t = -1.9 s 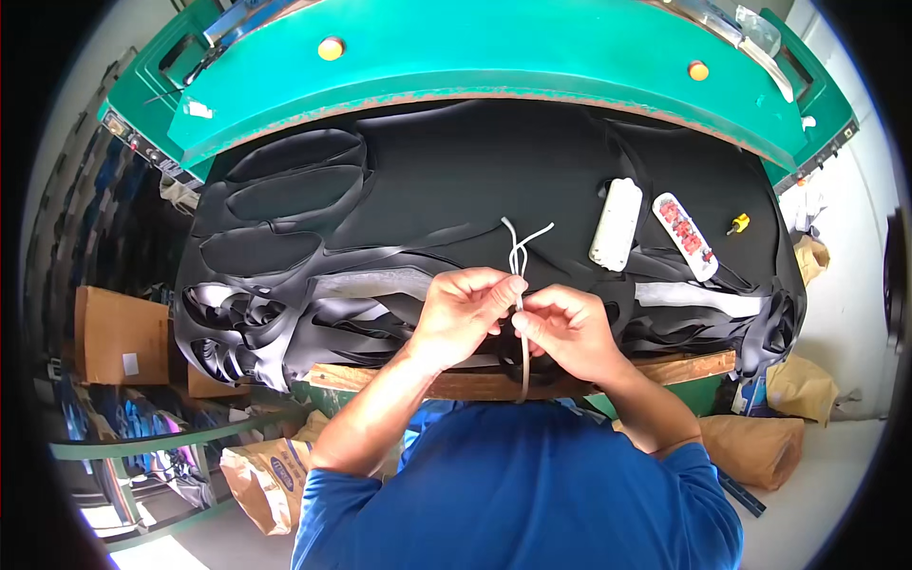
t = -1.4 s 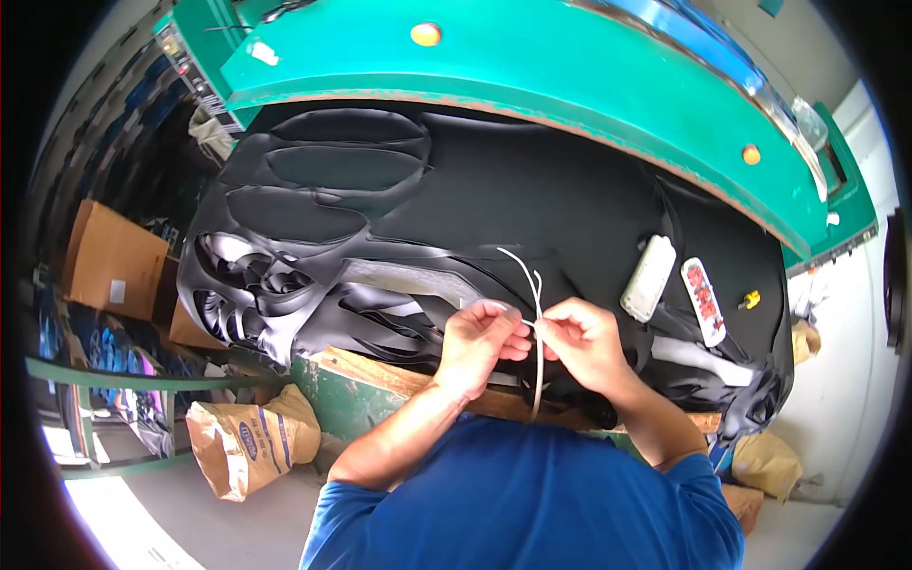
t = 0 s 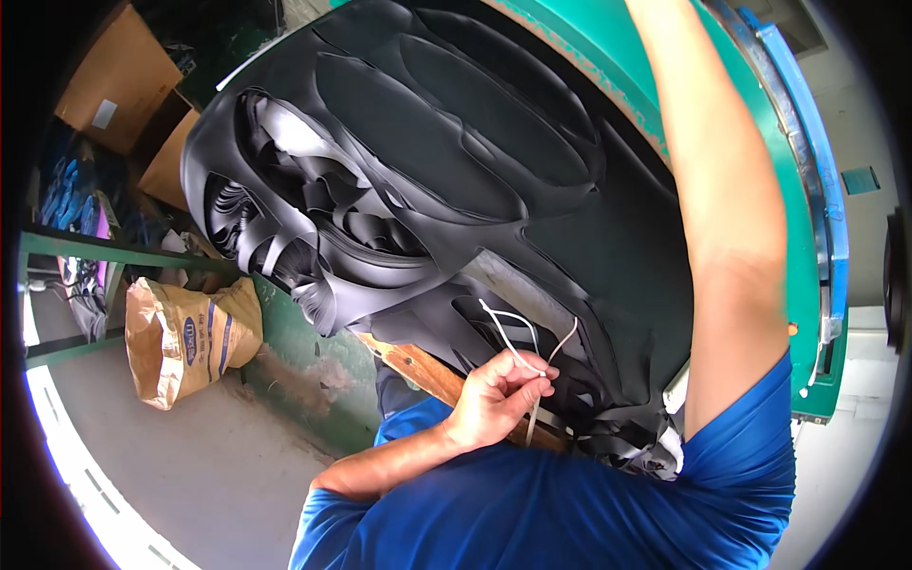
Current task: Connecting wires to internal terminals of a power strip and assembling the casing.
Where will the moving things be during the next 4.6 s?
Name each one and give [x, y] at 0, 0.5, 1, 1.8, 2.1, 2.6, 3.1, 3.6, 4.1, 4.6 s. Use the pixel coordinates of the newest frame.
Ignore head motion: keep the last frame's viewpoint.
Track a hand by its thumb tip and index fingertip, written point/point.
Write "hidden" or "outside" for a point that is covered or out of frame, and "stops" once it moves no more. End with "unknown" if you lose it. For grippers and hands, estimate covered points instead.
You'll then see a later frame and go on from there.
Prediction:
white electrical cable: [542, 379] [542, 378] [551, 370] [559, 382] [560, 390] [572, 399] [566, 398] [558, 413] [553, 414] [549, 411]
large black scissors: hidden hidden [787, 182] [635, 406] [626, 411] [625, 410] [627, 413] [623, 415] [619, 411] [617, 407]
left hand: [543, 386]/[543, 370] [540, 386]/[542, 369] [548, 381]/[555, 366] [555, 380]/[562, 365] [551, 391]/[561, 377] [559, 411]/[568, 392] [552, 408]/[564, 391] [554, 404]/[568, 398] [548, 405]/[563, 394] [550, 405]/[563, 391]
right hand: outside outside [812, 240]/[801, 205] [623, 474]/[649, 404] [621, 469]/[643, 404] [621, 454]/[643, 400] [624, 445]/[650, 401] [624, 438]/[650, 399] [620, 440]/[643, 397] [617, 433]/[642, 394]

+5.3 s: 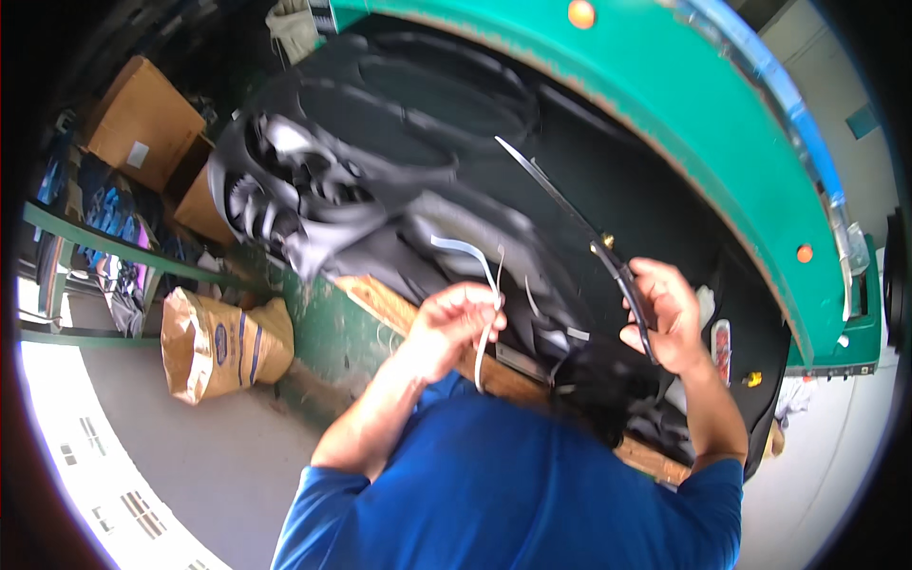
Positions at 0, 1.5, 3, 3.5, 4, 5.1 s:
white electrical cable: [497, 305] [494, 317] [579, 385] [661, 422] [644, 409] [595, 369]
left hand: [486, 310]/[497, 300] [497, 330]/[493, 316] [577, 393]/[583, 375] [677, 421]/[681, 411] [673, 395]/[674, 381] [602, 333]/[605, 322]

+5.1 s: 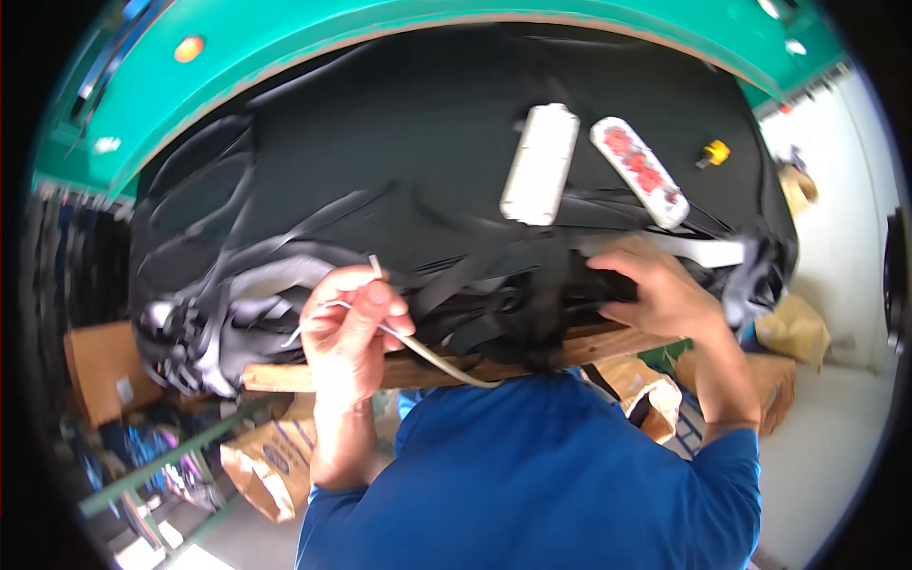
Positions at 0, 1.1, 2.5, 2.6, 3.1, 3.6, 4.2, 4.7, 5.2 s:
white electrical cable: [398, 333] [378, 364] [397, 349] [397, 347] [401, 342] [397, 358] [402, 360] [420, 361] [426, 373]
flat metal cutter blade: hidden [367, 275] [369, 306] [369, 307] [376, 300] [371, 309] [375, 307] [395, 297] [406, 293]
left hand: [370, 294]/[372, 275] [353, 337]/[348, 315] [384, 310]/[379, 296] [385, 310]/[379, 295] [382, 306]/[375, 294] [381, 307]/[380, 300] [382, 309]/[387, 304] [404, 302]/[392, 292] [416, 301]/[407, 288]
right hand: [611, 296]/[601, 268] [384, 282]/[377, 279] [410, 302]/[387, 290] [409, 303]/[386, 289] [414, 303]/[396, 289] [418, 318]/[406, 297] [421, 322]/[408, 293] [438, 311]/[427, 290] [434, 297]/[420, 284]

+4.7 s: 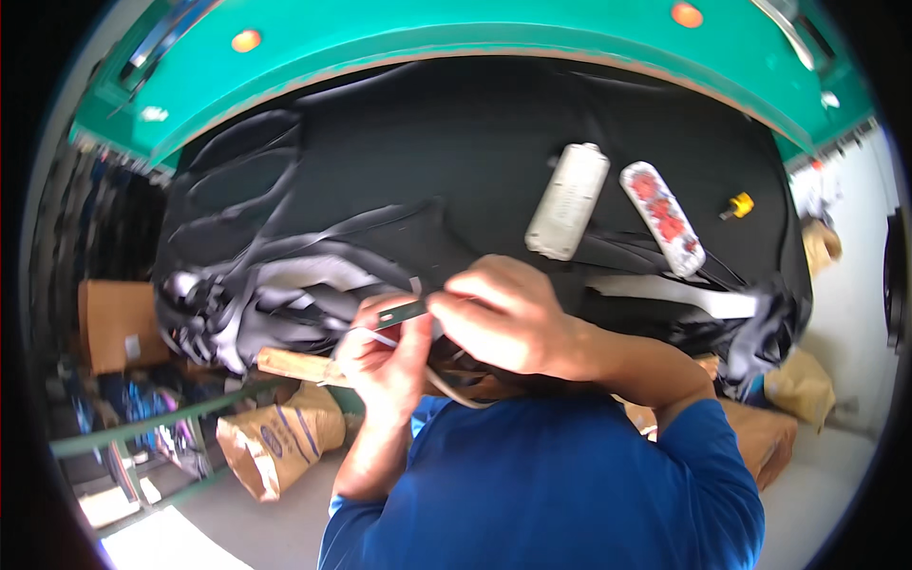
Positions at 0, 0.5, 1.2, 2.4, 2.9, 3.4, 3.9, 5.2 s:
white electrical cable: [426, 370] [430, 382] [423, 369] [433, 363] [430, 352] [428, 357] [429, 357] [419, 348]
flat metal cutter blade: [412, 309] [397, 316] [395, 316] [406, 233] [398, 261] [391, 263] [390, 257] [422, 253]
left hand: [419, 314]/[409, 303] [430, 315]/[424, 302] [435, 312]/[431, 298] [439, 265]/[420, 242] [423, 255]/[423, 243] [423, 256]/[428, 257] [428, 258]/[426, 250] [407, 266]/[410, 262]
right hand: [449, 327]/[442, 307] [448, 314]/[436, 301] [453, 303]/[437, 294] [454, 252]/[452, 240] [453, 251]/[452, 244] [448, 253]/[447, 246] [447, 250]/[446, 243] [434, 274]/[440, 259]

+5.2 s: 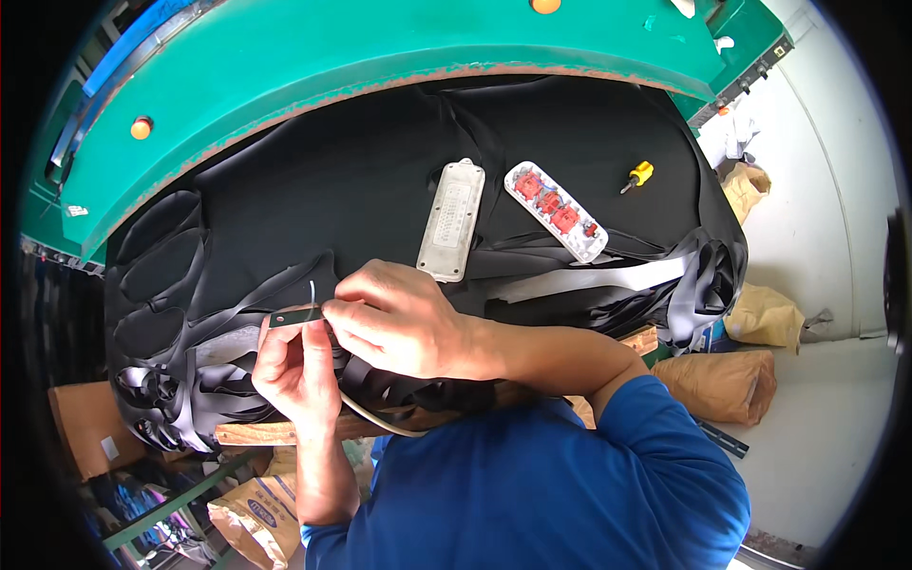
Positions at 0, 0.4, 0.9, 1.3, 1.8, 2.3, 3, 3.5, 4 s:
white electrical cable: [343, 396] [355, 407] [347, 401] [353, 407] [309, 427] [349, 446] [365, 442] stops
flat metal cutter blade: [305, 315] [313, 325] [311, 328] [312, 326] [259, 339] [269, 379] [284, 424] stops
left hand: [314, 323]/[315, 318] [340, 324]/[325, 320] [323, 329]/[320, 326] [321, 330]/[323, 330] [270, 397]/[269, 389] [327, 372]/[317, 365] [356, 357]/[353, 349] stops
right hand: [336, 326]/[334, 312] [356, 317]/[349, 309] [345, 332]/[341, 321] [341, 337]/[338, 326] [314, 344]/[302, 333] [329, 308]/[327, 318] [373, 350]/[365, 335] [371, 348]/[376, 345] [369, 346]/[379, 346]

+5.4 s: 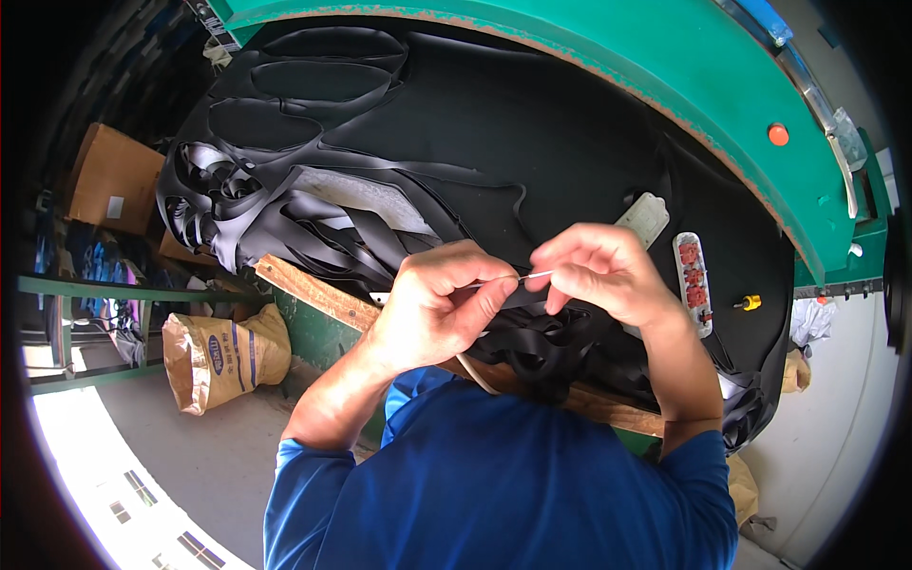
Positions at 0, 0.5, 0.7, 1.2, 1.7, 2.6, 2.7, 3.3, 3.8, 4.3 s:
white electrical cable: [462, 356] [456, 357] [455, 355] [432, 342] [430, 324] [460, 342] [459, 342] [457, 336] [462, 337] [450, 330]
left hand: [507, 286]/[513, 284] [502, 285]/[507, 283] [499, 284]/[503, 282] [446, 288]/[448, 275] [412, 257]/[415, 249] [484, 284]/[488, 284] [485, 284]/[489, 285] [482, 283]/[484, 286] [488, 287]/[489, 288] [481, 283]/[485, 284]
right hand: [550, 270]/[539, 270] [564, 269]/[567, 266] [560, 266]/[562, 260] [481, 262]/[472, 250] [466, 279]/[454, 263] [510, 264]/[505, 288] [508, 273]/[505, 289] [506, 277]/[507, 285] [509, 280]/[513, 284] [545, 259]/[551, 257]

